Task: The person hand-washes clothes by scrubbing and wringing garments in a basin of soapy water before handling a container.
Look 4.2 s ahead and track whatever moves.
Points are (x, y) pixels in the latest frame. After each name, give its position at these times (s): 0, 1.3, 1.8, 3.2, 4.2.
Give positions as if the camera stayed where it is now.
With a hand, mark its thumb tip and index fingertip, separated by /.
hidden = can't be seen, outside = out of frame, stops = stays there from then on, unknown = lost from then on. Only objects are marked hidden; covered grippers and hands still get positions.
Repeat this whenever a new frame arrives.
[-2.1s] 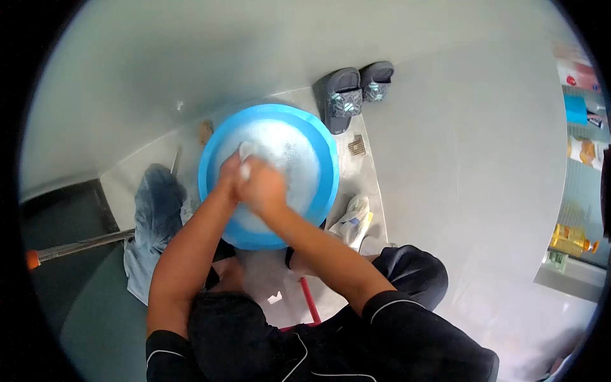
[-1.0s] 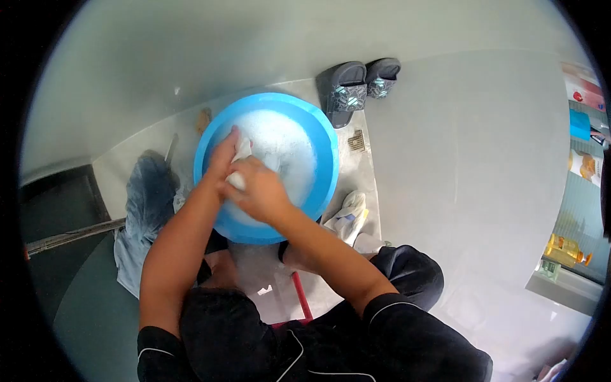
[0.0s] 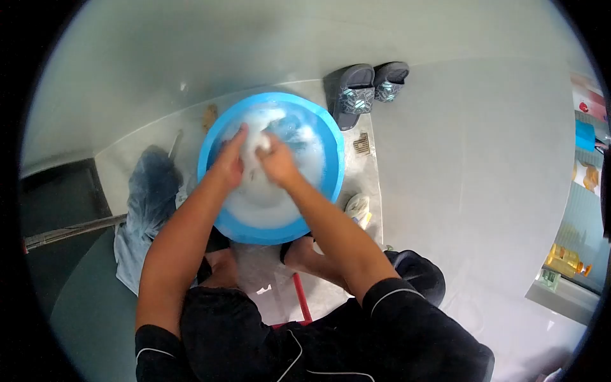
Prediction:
white garment: (254, 160) (248, 189) (260, 160) (245, 154) (243, 183)
left hand: (244, 125)/(253, 131) (251, 140)/(260, 144) (238, 129)/(249, 135) (244, 135)/(253, 141) (247, 139)/(258, 146)
right hand: (257, 148)/(261, 139) (244, 149)/(251, 156) (280, 139)/(282, 133) (222, 177)/(234, 178) (243, 163)/(252, 167)

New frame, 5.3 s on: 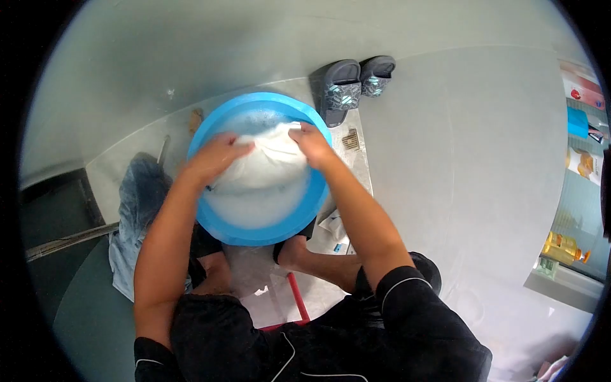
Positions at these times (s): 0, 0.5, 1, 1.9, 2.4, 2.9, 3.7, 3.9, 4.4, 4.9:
white garment: (270, 158) (234, 159) (250, 157) (249, 155) (224, 162) (244, 149) (236, 165) (259, 152) (278, 141) (294, 143)
left hand: (251, 160)/(242, 156) (228, 134)/(242, 141) (215, 131)/(232, 131) (228, 136)/(243, 138) (221, 132)/(238, 142) (216, 136)/(228, 138) (230, 136)/(242, 140) (252, 130)/(256, 127) (233, 127)/(231, 110) (229, 164)/(221, 158)
right hand: (289, 130)/(285, 130) (227, 174)/(233, 162) (282, 123)/(279, 129) (271, 121)/(270, 126) (216, 181)/(223, 173) (277, 124)/(279, 128) (239, 134)/(249, 142) (281, 138)/(284, 125) (322, 138)/(322, 119) (344, 139)/(342, 112)

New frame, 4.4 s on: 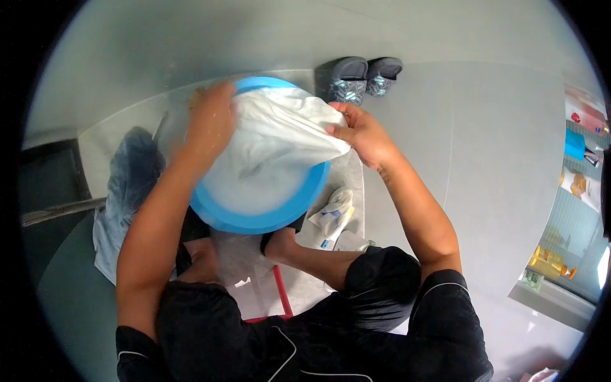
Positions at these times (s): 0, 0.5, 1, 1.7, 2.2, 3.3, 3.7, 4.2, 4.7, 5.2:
white garment: (282, 127) (295, 132) (302, 134) (325, 124) (349, 123) (294, 139) (291, 143) (282, 125) (268, 160) (248, 132)
left hand: (237, 107)/(238, 90) (225, 147)/(218, 140) (238, 136)/(240, 109) (228, 156)/(226, 152) (258, 138)/(252, 107) (278, 156)/(276, 137) (290, 152)/(303, 127) (270, 103)/(285, 90) (228, 124)/(231, 124) (235, 109)/(247, 117)
right hand: (327, 129)/(328, 110) (348, 132)/(349, 106) (356, 144)/(349, 102) (379, 129)/(371, 88) (389, 132)/(377, 81) (316, 153)/(313, 138) (304, 164)/(299, 144) (305, 168)/(303, 148) (297, 152)/(291, 141) (261, 130)/(266, 123)

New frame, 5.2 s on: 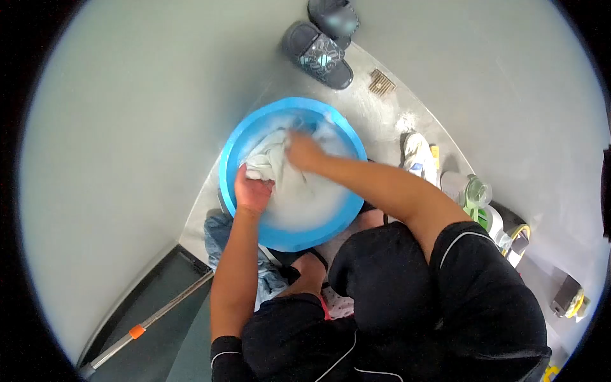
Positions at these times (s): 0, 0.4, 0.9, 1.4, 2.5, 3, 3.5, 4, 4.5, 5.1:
white garment: (273, 162) (280, 193) (292, 201) (279, 157) (268, 172) (265, 175) (302, 149) (282, 157) (281, 177) (255, 179)
left hand: (243, 162)/(260, 155) (247, 167)/(264, 161) (256, 163)/(273, 156) (248, 153)/(267, 144) (219, 148)/(245, 145) (240, 194)/(235, 191) (259, 202)/(256, 189) (239, 183)/(246, 168) (251, 158)/(267, 155) (243, 168)/(257, 165)
right hand: (284, 151)/(287, 140) (254, 180)/(260, 176) (259, 176)/(271, 176) (289, 141)/(289, 130) (273, 149)/(277, 146) (304, 169)/(293, 158) (322, 123)/(307, 109) (313, 123)/(296, 113) (283, 161)/(285, 152) (248, 193)/(256, 187)

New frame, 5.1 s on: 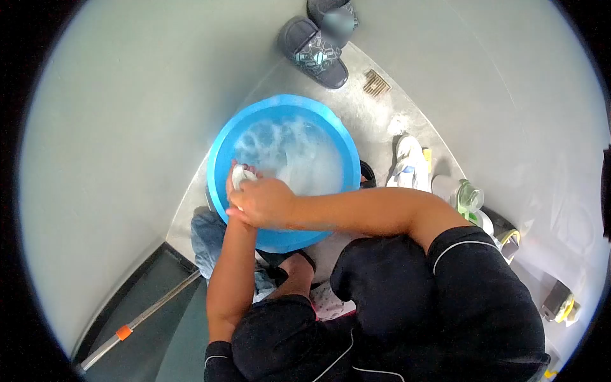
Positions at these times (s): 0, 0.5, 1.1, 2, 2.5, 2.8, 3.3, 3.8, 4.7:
white garment: (243, 178) (274, 177) (270, 182) (271, 186) (271, 188) (275, 180) (287, 164) (276, 180) (256, 190)
left hand: (232, 166)/(246, 163) (233, 161)/(257, 153) (250, 164)/(267, 154) (241, 158)/(258, 153) (251, 148)/(268, 153) (251, 156)/(273, 149) (246, 164)/(263, 157) (244, 154)/(275, 150) (246, 161)/(260, 155)
right hand: (236, 192)/(245, 186) (274, 171)/(270, 160) (256, 151)/(265, 152) (245, 172)/(250, 167) (248, 172)/(260, 168) (255, 149)/(268, 141) (247, 193)/(249, 180) (259, 138)/(267, 138) (254, 181)/(265, 184)

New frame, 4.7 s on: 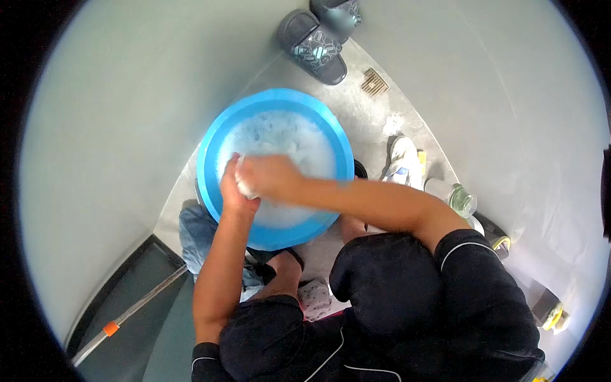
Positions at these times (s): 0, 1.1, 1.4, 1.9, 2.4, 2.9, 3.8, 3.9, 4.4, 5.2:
white garment: (246, 186) (265, 176) (262, 166) (255, 190) (242, 171) (216, 186) (256, 171) (266, 192) (255, 164) (248, 167)
left hand: (237, 156)/(252, 150) (232, 162)/(256, 152) (221, 159)/(247, 151) (230, 161)/(250, 153) (255, 184)/(245, 164) (146, 217)/(124, 205) (240, 193)/(228, 188) (246, 185)/(239, 184) (229, 152)/(252, 146) (214, 159)/(234, 145)
right hand: (245, 176)/(256, 180) (254, 134)/(260, 134) (262, 150)/(262, 141) (231, 166)/(248, 163) (248, 181)/(222, 157) (297, 160)/(294, 139) (264, 142)/(272, 128) (294, 187)/(291, 173) (263, 143)/(270, 138) (251, 146)/(260, 137)

